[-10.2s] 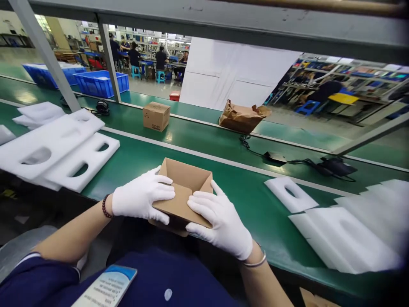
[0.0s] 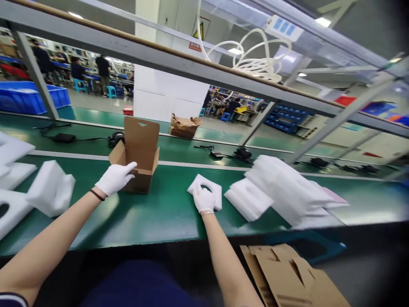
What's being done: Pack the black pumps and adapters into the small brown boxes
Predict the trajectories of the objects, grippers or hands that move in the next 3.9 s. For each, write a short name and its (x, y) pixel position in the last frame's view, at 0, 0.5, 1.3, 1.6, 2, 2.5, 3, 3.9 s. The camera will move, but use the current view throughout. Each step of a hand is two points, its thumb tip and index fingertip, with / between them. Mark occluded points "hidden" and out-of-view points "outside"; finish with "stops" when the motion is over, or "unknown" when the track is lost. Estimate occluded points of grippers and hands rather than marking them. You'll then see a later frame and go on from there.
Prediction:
small brown cardboard box: (136, 166) (118, 163) (116, 158) (115, 156) (118, 157) (121, 154) stops
white slit foam insert: (206, 191) (212, 194) (211, 181) (211, 181) (211, 181) (211, 181) (211, 181) (210, 191)
black power adapter with cord: (217, 155) (217, 155) (205, 149) (201, 147) (183, 179) (175, 199) stops
black pump: (243, 153) (243, 153) (243, 153) (243, 153) (243, 153) (243, 153) (209, 150) (125, 205)
left hand: (132, 174)/(134, 164) (114, 170)/(116, 162) unknown

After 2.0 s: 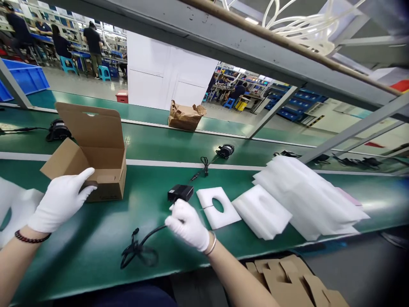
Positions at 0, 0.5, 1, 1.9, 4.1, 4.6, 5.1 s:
white slit foam insert: (218, 207) (218, 207) (218, 207) (216, 211) (125, 199) (130, 199) (135, 219)
white foam insert with hole: (16, 209) (16, 209) (16, 209) (16, 209) hidden hidden (82, 236)
black power adapter with cord: (181, 194) (171, 212) stops
black pump: (225, 151) (225, 151) (212, 145) (90, 254) (97, 220) (100, 221) (113, 228)
left hand: (93, 182)/(91, 171) (117, 212)/(127, 202) (154, 232)/(166, 213) (85, 272)/(99, 236) unknown
right hand: (164, 218)/(179, 227) (203, 154)/(208, 153) (207, 145)/(217, 147) (194, 191)/(206, 199) (97, 240)/(96, 241) (94, 244)/(96, 247) (157, 201)/(161, 208)

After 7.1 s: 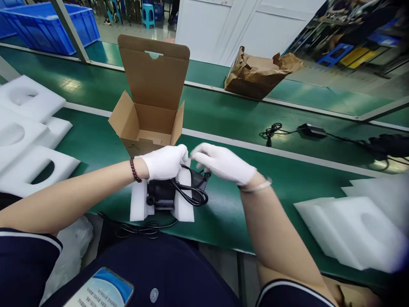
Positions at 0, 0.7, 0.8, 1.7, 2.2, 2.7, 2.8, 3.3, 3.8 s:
white slit foam insert: (183, 196) (183, 196) (183, 196) (186, 189) (177, 148) (168, 107) (164, 110) (160, 118) (160, 118)
white foam insert with hole: (139, 198) (139, 198) (139, 198) (140, 190) (134, 152) (127, 106) (124, 109) (124, 149) (124, 149)
black power adapter with cord: (197, 182) (204, 198) (205, 202) (157, 171) (157, 171) (157, 171) (157, 171) (159, 171) (147, 190)
black pump: (162, 193) (162, 193) (162, 193) (161, 191) (155, 152) (149, 113) (147, 117) (143, 122) (143, 122)
left hand: (175, 166)/(181, 161) (172, 169)/(171, 171) (173, 169)/(171, 171) (135, 195)/(142, 187) unknown
right hand: (190, 158)/(192, 164) (197, 209)/(194, 210) (194, 218)/(187, 215) (184, 193)/(185, 176) unknown

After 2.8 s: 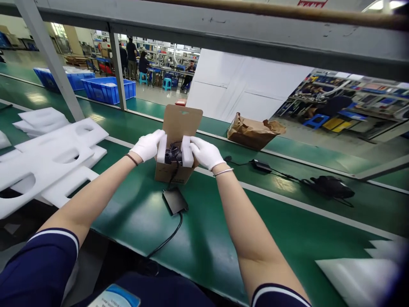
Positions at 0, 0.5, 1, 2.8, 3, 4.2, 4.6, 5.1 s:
white slit foam insert: (187, 151) (196, 169) stops
white foam insert with hole: (162, 148) (165, 177) stops
black power adapter with cord: (175, 200) (176, 201) (170, 216) hidden (179, 170) (178, 180) stops
left hand: (158, 150)/(164, 143) (160, 199)/(161, 197) (172, 222)/(170, 202) unknown
right hand: (190, 149)/(189, 147) (179, 209)/(188, 214) (168, 263)/(162, 265) unknown

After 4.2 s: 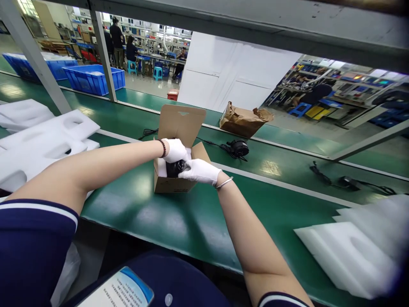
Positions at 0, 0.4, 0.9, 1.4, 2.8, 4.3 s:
small brown cardboard box: (178, 166) (178, 166) (178, 166) (184, 163) (179, 168) (233, 138)
left hand: (174, 164)/(177, 165) (170, 163)/(183, 152) (176, 156)/(177, 150) (178, 184)/(184, 168) (173, 186)/(170, 178) (184, 185)/(184, 175)
right hand: (176, 176)/(184, 178) (179, 176)/(186, 176) (180, 176)/(181, 165) (205, 155)/(200, 147) (187, 180)/(189, 182) (235, 143)/(240, 136)

